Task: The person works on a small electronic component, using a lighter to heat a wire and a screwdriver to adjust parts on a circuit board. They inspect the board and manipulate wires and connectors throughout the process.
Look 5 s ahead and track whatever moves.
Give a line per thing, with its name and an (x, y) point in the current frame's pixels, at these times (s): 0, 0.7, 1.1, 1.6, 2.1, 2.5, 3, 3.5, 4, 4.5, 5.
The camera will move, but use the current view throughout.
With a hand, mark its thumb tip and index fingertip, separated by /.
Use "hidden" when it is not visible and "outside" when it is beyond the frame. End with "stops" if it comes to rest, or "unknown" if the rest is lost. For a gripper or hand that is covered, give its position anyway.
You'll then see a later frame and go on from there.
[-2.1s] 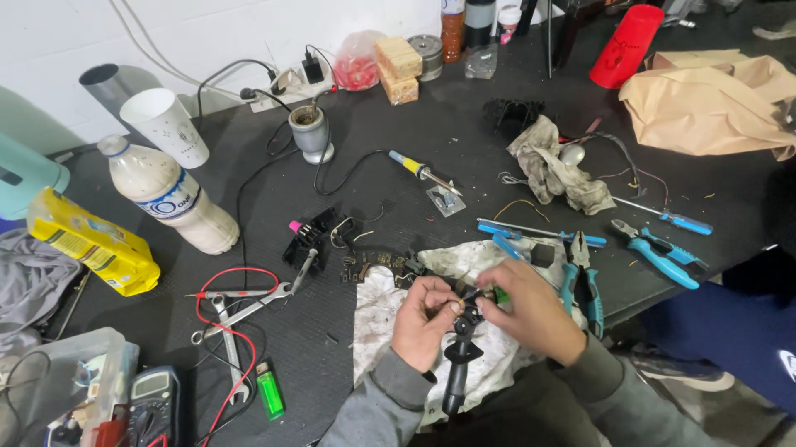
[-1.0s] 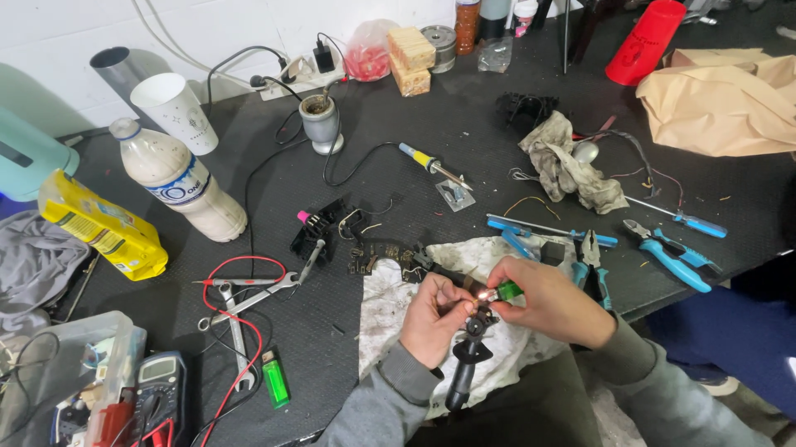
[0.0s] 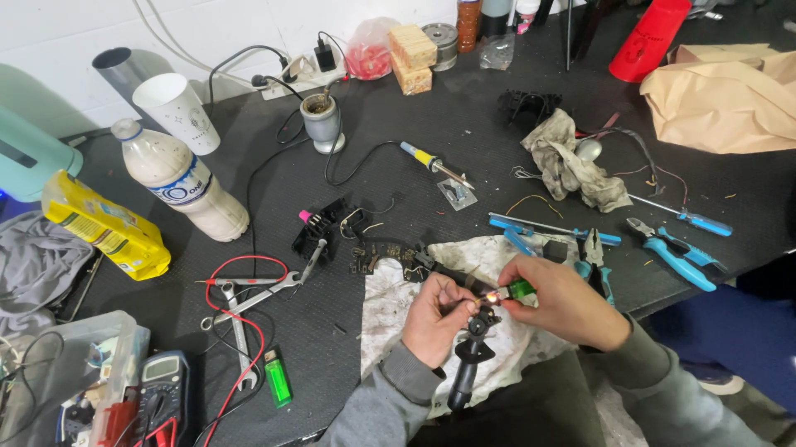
green lighter: (517, 289) (509, 290) (511, 293) (535, 307) (516, 309) (598, 286) (649, 274) (640, 278) stops
left hand: (470, 304)/(457, 298) (470, 305)/(456, 299) (469, 308)/(455, 301) (473, 310)/(462, 303) (475, 313)/(466, 307) (463, 303)/(456, 289) (381, 366)/(356, 354) outside (466, 429)/outside (382, 345)/(381, 371) (354, 356)/(361, 380)
right hand: (506, 308)/(506, 283) (498, 311)/(499, 285) (496, 312)/(497, 287) (505, 328)/(502, 290) (487, 320)/(492, 304) (563, 295)/(570, 251) (633, 277)/(647, 253) (635, 390)/(626, 380) (569, 416)/(571, 414) (565, 405)/(564, 402) unknown

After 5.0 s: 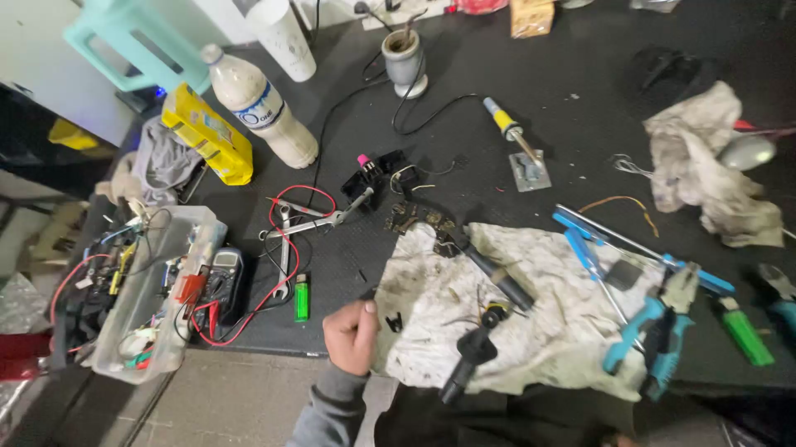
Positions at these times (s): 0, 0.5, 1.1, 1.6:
left hand: (370, 303)/(372, 325) (377, 321)/(367, 334) (385, 327)/(373, 343) (385, 331)/(369, 347)

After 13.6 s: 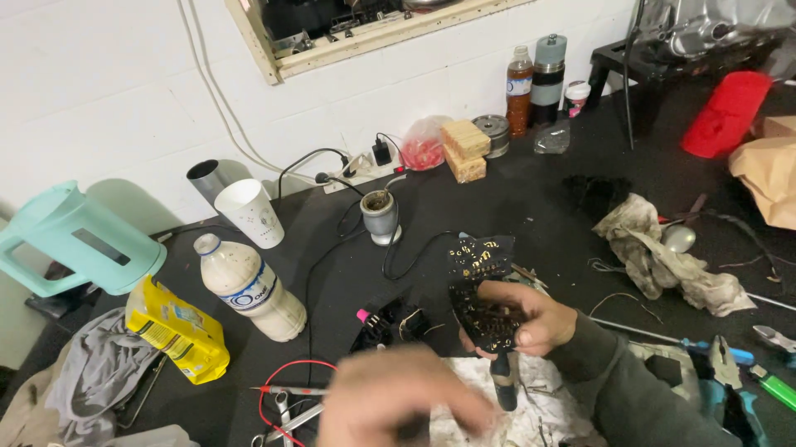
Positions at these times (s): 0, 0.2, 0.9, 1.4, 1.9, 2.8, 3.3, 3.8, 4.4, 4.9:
black circuit board with attached lever: (479, 298) (475, 305) (474, 311) (483, 311) (481, 311) (480, 303) (479, 303) (484, 304) (485, 312) (490, 319)
left hand: (459, 441)/(480, 410) (444, 286)/(428, 237) (455, 293)/(446, 250) (462, 297)/(452, 255) (460, 293)/(451, 252) (456, 298)/(449, 235) (456, 295)/(447, 235) (459, 297)/(456, 243) (464, 307)/(457, 268) (474, 319)/(463, 279)
right hand: (522, 340)/(467, 312) (522, 345)/(456, 321) (523, 349)/(456, 320) (527, 350)/(461, 323) (530, 350)/(461, 326) (539, 336)/(457, 311) (537, 334)/(452, 303) (543, 339)/(461, 317) (529, 347)/(460, 319) (524, 358)/(465, 325)

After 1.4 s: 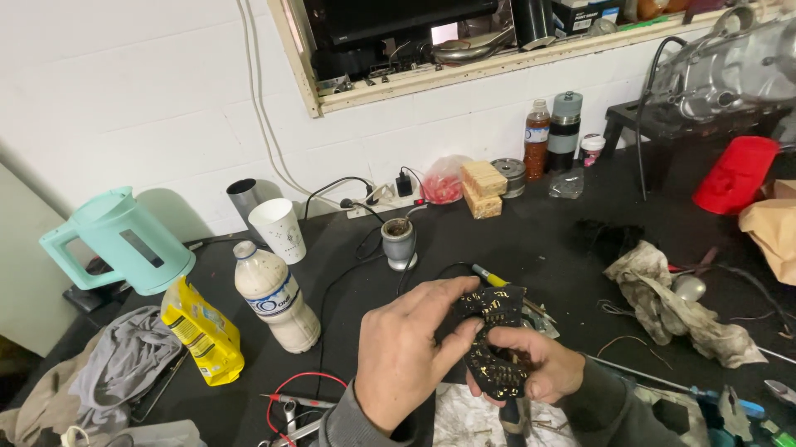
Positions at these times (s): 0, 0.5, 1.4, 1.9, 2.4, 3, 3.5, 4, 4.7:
left hand: (475, 325)/(469, 284) (473, 321)/(468, 282) (469, 326)/(467, 266) (469, 324)/(465, 266) (472, 325)/(473, 274) (476, 335)/(472, 297) (486, 347)/(478, 307) (484, 340)/(476, 298) (469, 328)/(480, 271)
right hand: (534, 386)/(470, 355) (538, 386)/(470, 358) (547, 373)/(467, 343) (545, 370)/(462, 334) (551, 376)/(471, 349) (536, 384)/(469, 351) (531, 394)/(474, 357) (542, 388)/(473, 360) (554, 379)/(485, 355)

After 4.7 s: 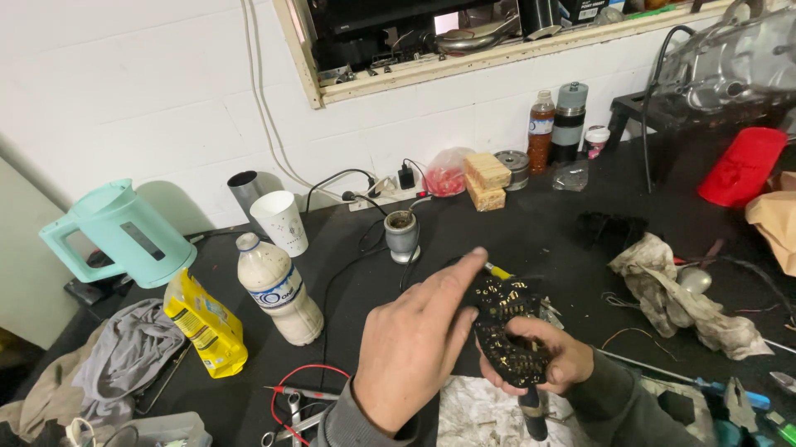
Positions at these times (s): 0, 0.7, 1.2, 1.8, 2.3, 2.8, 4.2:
black circuit board with attached lever: (505, 332) (512, 312) (512, 312) (515, 310) (514, 308) (511, 317) (503, 312)
left hand: (473, 318)/(484, 261) (466, 367)/(483, 319) (478, 384)/(494, 346) (493, 419)/(513, 372) (496, 415)/(515, 368) (493, 417)/(511, 372) (498, 423)/(511, 356)
right hand: (559, 369)/(488, 346) (568, 351)/(490, 322) (567, 357)/(495, 316) (575, 360)/(492, 327) (575, 355)/(492, 317) (569, 372)/(490, 329) (558, 361)/(494, 313)

